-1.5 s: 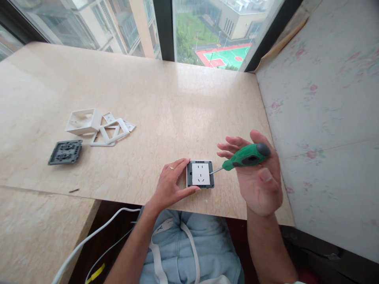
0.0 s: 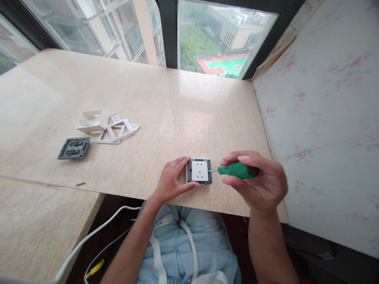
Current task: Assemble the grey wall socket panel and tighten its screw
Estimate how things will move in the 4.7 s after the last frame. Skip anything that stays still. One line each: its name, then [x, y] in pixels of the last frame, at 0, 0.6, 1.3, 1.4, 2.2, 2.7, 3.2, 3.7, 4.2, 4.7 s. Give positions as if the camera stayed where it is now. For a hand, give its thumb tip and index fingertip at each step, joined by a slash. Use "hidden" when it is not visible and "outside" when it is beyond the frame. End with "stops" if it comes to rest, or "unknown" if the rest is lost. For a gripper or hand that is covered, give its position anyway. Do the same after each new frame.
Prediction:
green-handled screwdriver: [235, 170] [233, 172] [228, 176] [228, 176] [227, 175] [229, 177] [229, 173] [231, 168] stops
right hand: [222, 177]/[244, 158] [243, 180]/[242, 157] [238, 182]/[239, 158] [234, 179]/[242, 158] [242, 178]/[239, 159] [232, 168]/[237, 158] [231, 179]/[235, 154] [234, 166]/[237, 144] [233, 171]/[244, 159] [245, 174]/[241, 151]

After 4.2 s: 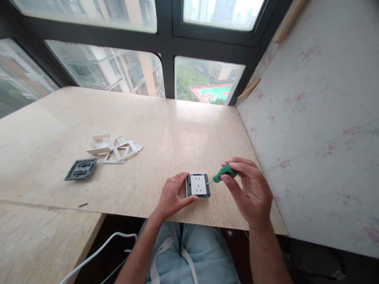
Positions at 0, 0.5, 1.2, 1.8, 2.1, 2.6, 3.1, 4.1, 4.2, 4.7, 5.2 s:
green-handled screwdriver: [221, 174] [221, 176] [226, 176] [225, 181] [220, 179] [218, 181] [215, 181] [224, 180] stops
right hand: [224, 179]/[230, 167] [235, 181]/[227, 161] [236, 182]/[235, 160] [224, 180]/[230, 166] [228, 180]/[225, 160] [216, 174]/[218, 162] [219, 180]/[218, 167] [221, 170]/[228, 170] [227, 169]/[228, 168] [230, 180]/[224, 165] [225, 172]/[225, 167]

